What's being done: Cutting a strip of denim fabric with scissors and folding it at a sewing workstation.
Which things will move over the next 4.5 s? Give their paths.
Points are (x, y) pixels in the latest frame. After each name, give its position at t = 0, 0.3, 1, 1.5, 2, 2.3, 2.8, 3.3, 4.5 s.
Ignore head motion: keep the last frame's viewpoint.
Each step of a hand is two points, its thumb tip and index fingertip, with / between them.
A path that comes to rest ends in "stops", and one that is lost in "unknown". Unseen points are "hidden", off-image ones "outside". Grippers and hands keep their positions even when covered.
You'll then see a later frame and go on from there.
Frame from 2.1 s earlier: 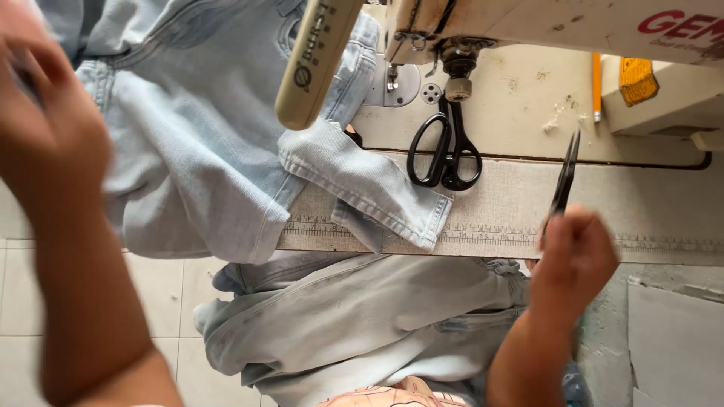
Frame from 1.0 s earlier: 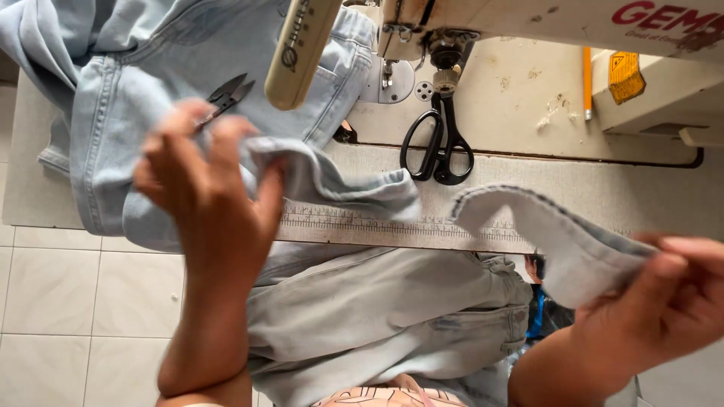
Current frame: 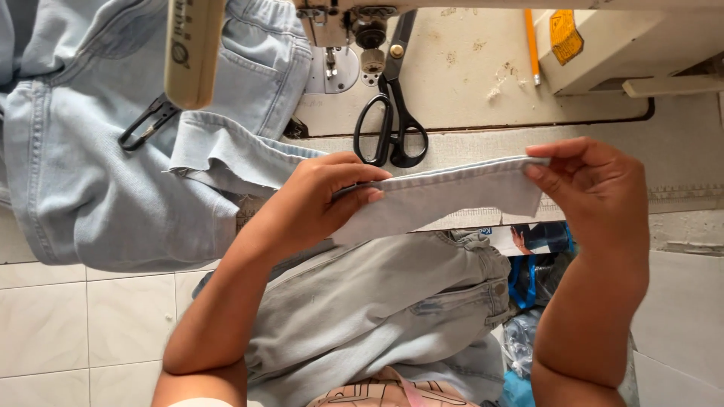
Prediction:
light blue denim strip: (441, 198) (504, 123) (486, 163) (485, 163) (486, 165) (490, 164) (484, 168) stops
left hand: (377, 190)/(388, 179) (422, 122)/(449, 112) (445, 225)/(440, 206) (438, 231)/(440, 209) (436, 234)/(438, 225) (445, 240)/(447, 212) (412, 164)/(415, 149) (358, 162)/(370, 183) (413, 152)/(386, 136)
right hand: (526, 171)/(533, 153) (589, 134)/(594, 123) (550, 164)/(546, 155) (545, 168)/(548, 158) (532, 166)/(537, 155) (565, 163)/(567, 148) (525, 152)/(538, 137) (538, 153)/(544, 141) (554, 186)/(565, 169)

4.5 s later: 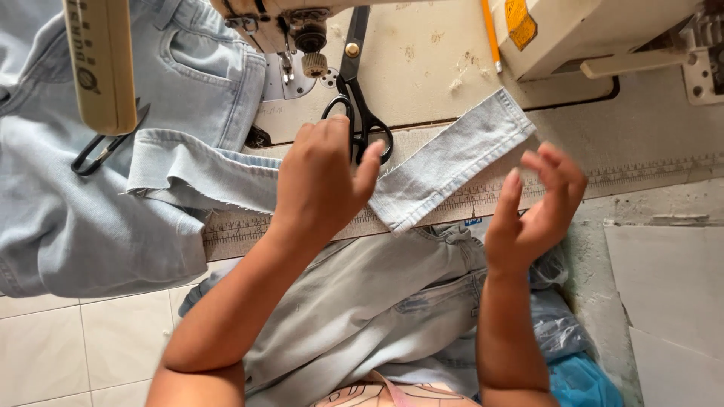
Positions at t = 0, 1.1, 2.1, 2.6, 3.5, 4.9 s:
large black tailor's scissors: (351, 90) (306, 242) (315, 324) (317, 316) stops
light blue denim strip: (452, 162) (437, 173) (428, 182) stops
left hand: (375, 149)/(347, 135) (307, 348)/(305, 313) (265, 405)/(277, 388) (269, 394)/(273, 378) (271, 390)/(269, 369) (277, 391)/(269, 377)
right hand: (517, 172)/(527, 153) (424, 248)/(398, 251) (398, 257)/(389, 255) (400, 248)/(389, 251) (395, 263)/(387, 259) (392, 266)/(385, 255)

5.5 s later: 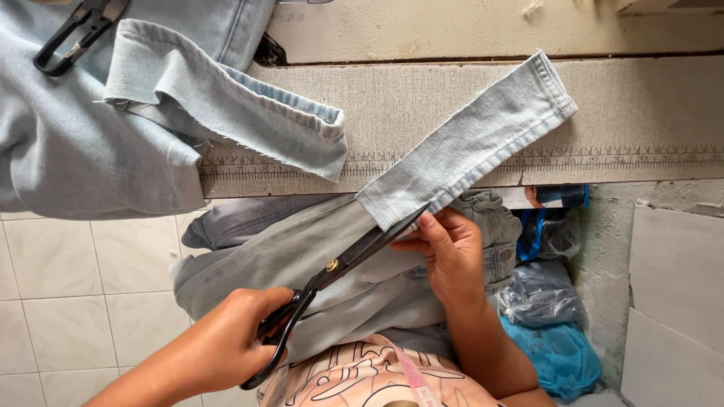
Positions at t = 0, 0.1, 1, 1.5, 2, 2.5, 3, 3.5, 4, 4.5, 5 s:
large black tailor's scissors: (325, 276) (325, 276) (329, 273) (325, 279) (321, 280) (329, 277) (324, 279) (325, 278) (339, 267) (328, 271) (336, 268)
light blue denim strip: (467, 141) (467, 142) (458, 150) (460, 148) (454, 151) (448, 158) (448, 157) (446, 158) (443, 160) (441, 164) (437, 169)
left hand: (273, 347)/(262, 337) (274, 347)/(263, 336) (265, 339)/(268, 327) (268, 344)/(280, 350) (263, 349)/(261, 339) (271, 345)/(267, 333) (273, 346)/(262, 339) (277, 351)/(274, 341) (281, 336)/(277, 323) (280, 336)/(287, 337) (277, 336)/(277, 323)
right hand: (425, 218)/(414, 219) (424, 217)/(414, 222) (416, 226)/(407, 224) (415, 222)/(406, 221) (418, 221)/(411, 210) (411, 230)/(408, 227) (410, 229)/(405, 223) (424, 217)/(420, 201) (417, 225)/(411, 214) (413, 227)/(410, 210) (429, 217)/(425, 205)

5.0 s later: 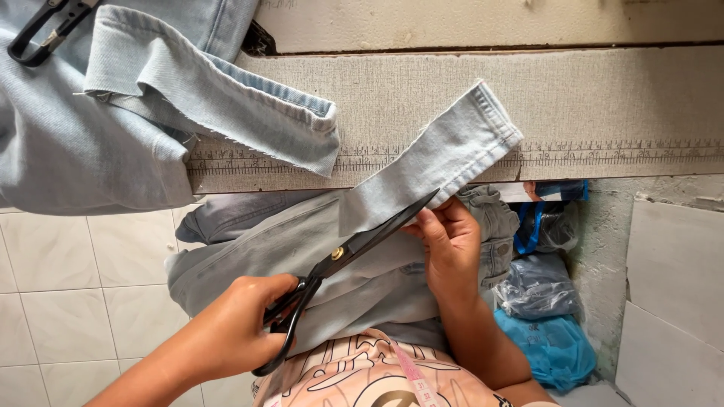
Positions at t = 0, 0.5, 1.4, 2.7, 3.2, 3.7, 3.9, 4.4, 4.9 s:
large black tailor's scissors: (329, 263) (335, 261) (334, 256) (350, 247) (352, 245) (343, 252) (346, 252) (363, 244) (356, 245)
light blue denim strip: (432, 163) (431, 164) (422, 165) (419, 168) (421, 167) (423, 173) (420, 176) (422, 173) (430, 170)
left hand: (268, 332)/(269, 319) (280, 330)/(274, 321) (274, 327)/(268, 311) (289, 314)/(286, 300) (296, 311)/(292, 299) (279, 306)/(306, 308) (283, 311)/(285, 300) (309, 311)/(307, 291) (294, 304)/(295, 294)
right hand: (424, 212)/(420, 200) (416, 217)/(413, 205) (426, 209)/(421, 198) (428, 210)/(422, 204) (426, 212)/(420, 204) (454, 200)/(453, 190) (451, 204)/(448, 191) (451, 210)/(451, 198) (460, 206)/(466, 184)

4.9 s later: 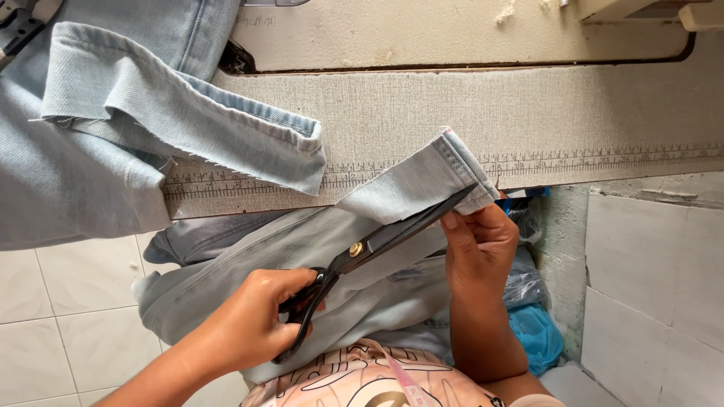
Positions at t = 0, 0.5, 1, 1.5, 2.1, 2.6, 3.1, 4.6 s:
large black tailor's scissors: (347, 259) (351, 256) (373, 241) (365, 236) (381, 220) (379, 187) (355, 182) (77, 255)
light blue denim strip: (419, 183) (412, 187) (415, 181) (408, 168) (402, 166) (357, 129) (357, 129) (615, 267)
narrow denim hem piece: hidden hidden hidden hidden hidden (437, 159) (452, 33) (456, 16)
left hand: (287, 324)/(288, 314) (295, 322)/(295, 303) (313, 309)/(326, 290) (320, 301)/(333, 293) (338, 294)/(334, 269) (356, 263)/(361, 254) (344, 273)/(355, 259) (135, 120)/(105, 75)
right hand: (447, 216)/(451, 194) (470, 200)/(474, 183) (474, 201)/(500, 176) (480, 179)/(489, 161) (462, 172)/(468, 158) (455, 114)/(458, 110) outside (643, 250)/(652, 243)

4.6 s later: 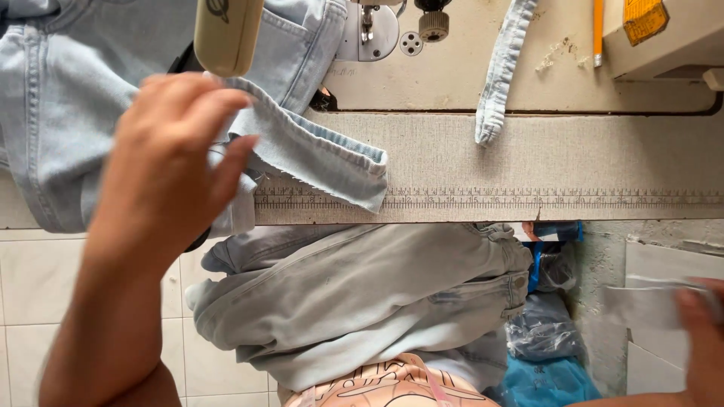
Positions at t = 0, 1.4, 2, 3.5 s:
light blue denim strip: (303, 147) (398, 140) (398, 156) (423, 197)
left hand: (253, 140)/(243, 106) (312, 108)/(324, 108) (320, 205)/(318, 187) (321, 188)/(305, 178)
right hand: (685, 290)/(694, 284) (482, 181)/(496, 150) (528, 164)/(524, 178) (538, 216)/(559, 200)

